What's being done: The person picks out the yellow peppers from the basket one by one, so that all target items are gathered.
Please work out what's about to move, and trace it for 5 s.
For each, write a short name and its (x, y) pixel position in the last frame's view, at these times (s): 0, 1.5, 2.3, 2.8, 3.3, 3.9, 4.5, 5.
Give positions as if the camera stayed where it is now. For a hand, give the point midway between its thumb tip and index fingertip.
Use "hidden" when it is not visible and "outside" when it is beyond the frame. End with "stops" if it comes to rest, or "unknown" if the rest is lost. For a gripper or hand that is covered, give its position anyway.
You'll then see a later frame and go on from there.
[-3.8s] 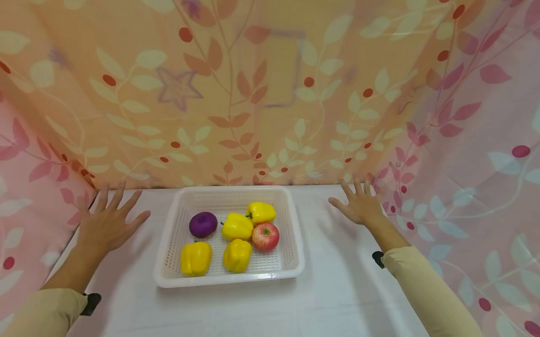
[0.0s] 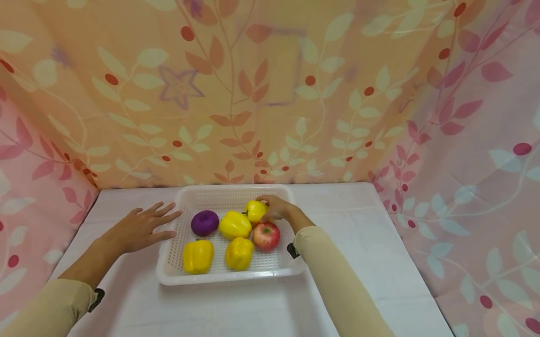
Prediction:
yellow bell pepper: (258, 212) (265, 200) (288, 183) (322, 180) (345, 191) (359, 207) (357, 212) (357, 213)
right hand: (256, 212) (261, 198) (287, 181) (323, 176) (347, 185) (363, 203) (363, 207) (358, 193)

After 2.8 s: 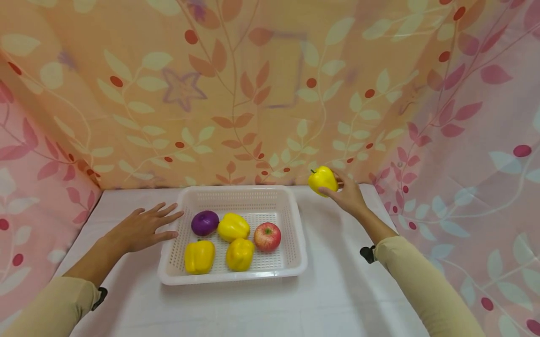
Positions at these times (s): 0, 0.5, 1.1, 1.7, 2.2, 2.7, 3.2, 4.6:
yellow bell pepper: (323, 181) (345, 192) (360, 208) (358, 213) stops
right hand: (324, 178) (348, 187) (364, 204) (364, 209) (359, 194) (323, 181) (285, 189) (233, 221)

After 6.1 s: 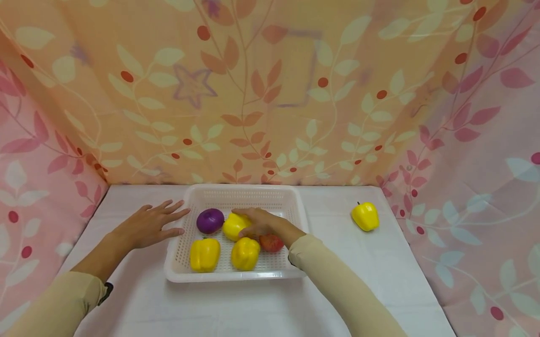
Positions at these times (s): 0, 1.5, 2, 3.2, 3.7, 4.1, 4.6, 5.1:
yellow bell pepper: (237, 226) (263, 202) (290, 196) (337, 202) (343, 212) (341, 218) stops
right hand: (232, 224) (260, 201) (286, 194) (339, 197) (344, 207) (344, 212) stops

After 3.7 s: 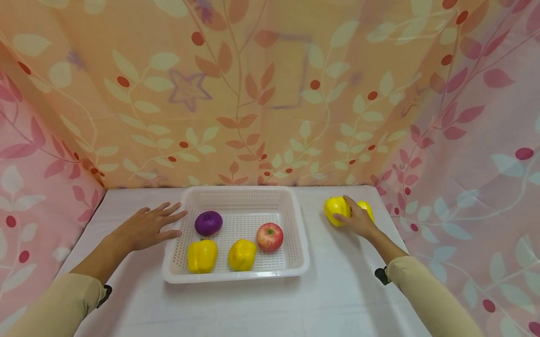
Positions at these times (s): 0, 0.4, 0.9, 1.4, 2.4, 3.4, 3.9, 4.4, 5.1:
right hand: (339, 206) (339, 211) (340, 213) (340, 211) (305, 201) (251, 231) (240, 246) (236, 251) (237, 255)

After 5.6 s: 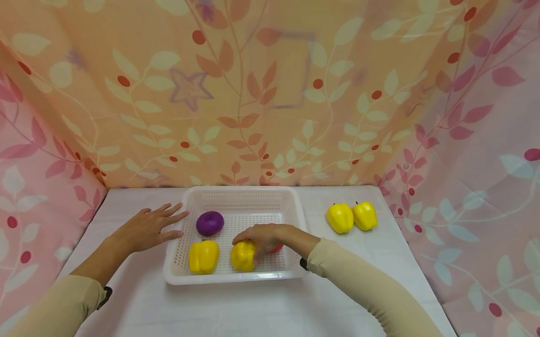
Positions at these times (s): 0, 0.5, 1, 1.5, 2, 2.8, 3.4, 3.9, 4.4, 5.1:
yellow bell pepper: (244, 256) (245, 245) (269, 219) (303, 208) (338, 221) (369, 238) (375, 240) stops
right hand: (241, 255) (243, 245) (268, 219) (306, 208) (341, 220) (372, 236) (377, 238) (376, 238) (367, 217) (298, 202)

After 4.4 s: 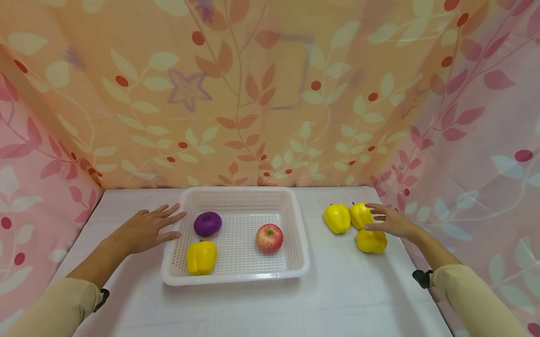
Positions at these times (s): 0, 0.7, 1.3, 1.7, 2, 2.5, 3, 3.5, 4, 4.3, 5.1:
yellow bell pepper: (201, 257) (201, 257) (201, 257) (201, 257) (201, 257) (201, 257) (201, 257) (200, 258) (201, 259) (201, 258) (230, 230)
right hand: (363, 217) (296, 202) (251, 220) (231, 232) (218, 243) (203, 251) (196, 256) (196, 256) (197, 257) (198, 255) (228, 231)

